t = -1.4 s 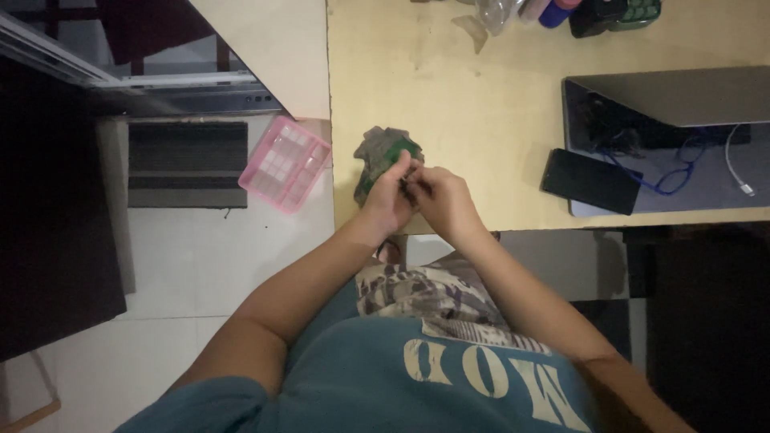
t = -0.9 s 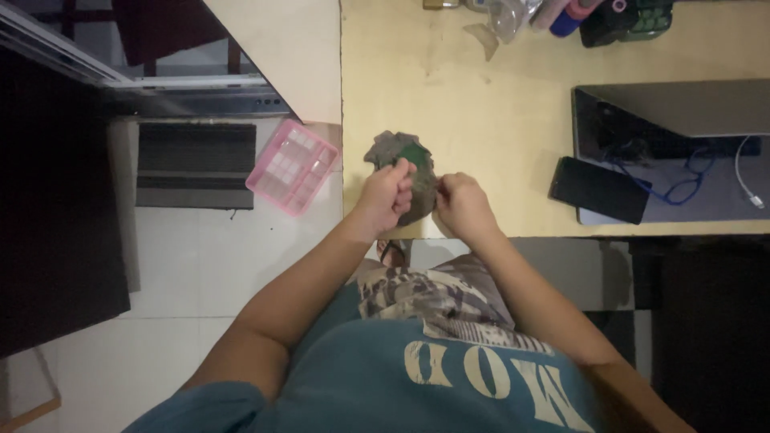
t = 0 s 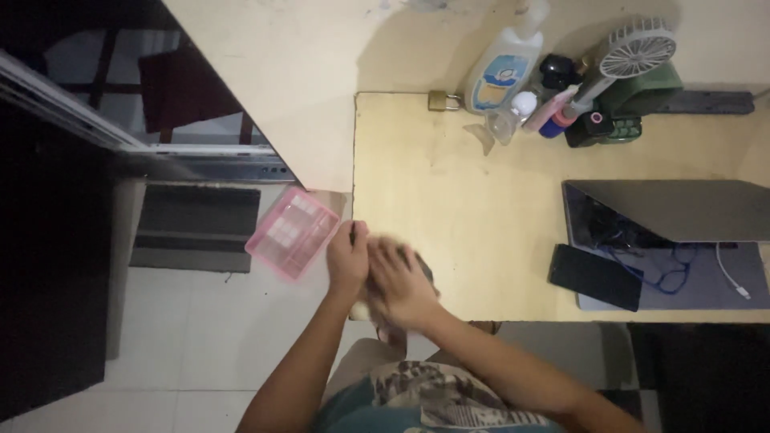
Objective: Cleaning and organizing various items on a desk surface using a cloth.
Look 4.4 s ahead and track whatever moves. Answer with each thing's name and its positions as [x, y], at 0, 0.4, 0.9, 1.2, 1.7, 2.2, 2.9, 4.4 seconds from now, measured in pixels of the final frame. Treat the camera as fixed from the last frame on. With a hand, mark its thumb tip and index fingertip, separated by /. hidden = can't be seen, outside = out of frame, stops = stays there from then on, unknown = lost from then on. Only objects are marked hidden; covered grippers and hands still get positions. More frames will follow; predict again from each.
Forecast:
gray and green cloth: [399, 279] [449, 180] [456, 248] [407, 166] [400, 234] [437, 207] [421, 165] [446, 268]
left hand: [360, 223]/[361, 227] [350, 223]/[352, 226] [329, 228]/[338, 233] [350, 227]/[356, 229] [363, 197]/[362, 198] [393, 182]/[393, 178] [391, 182]/[390, 176] [400, 180]/[397, 177]
right hand: [372, 295]/[370, 252] [426, 170]/[451, 142] [443, 250]/[434, 229] [392, 165]/[407, 138] [386, 223]/[393, 193] [423, 196]/[435, 175] [408, 164]/[411, 138] [434, 274]/[437, 239]

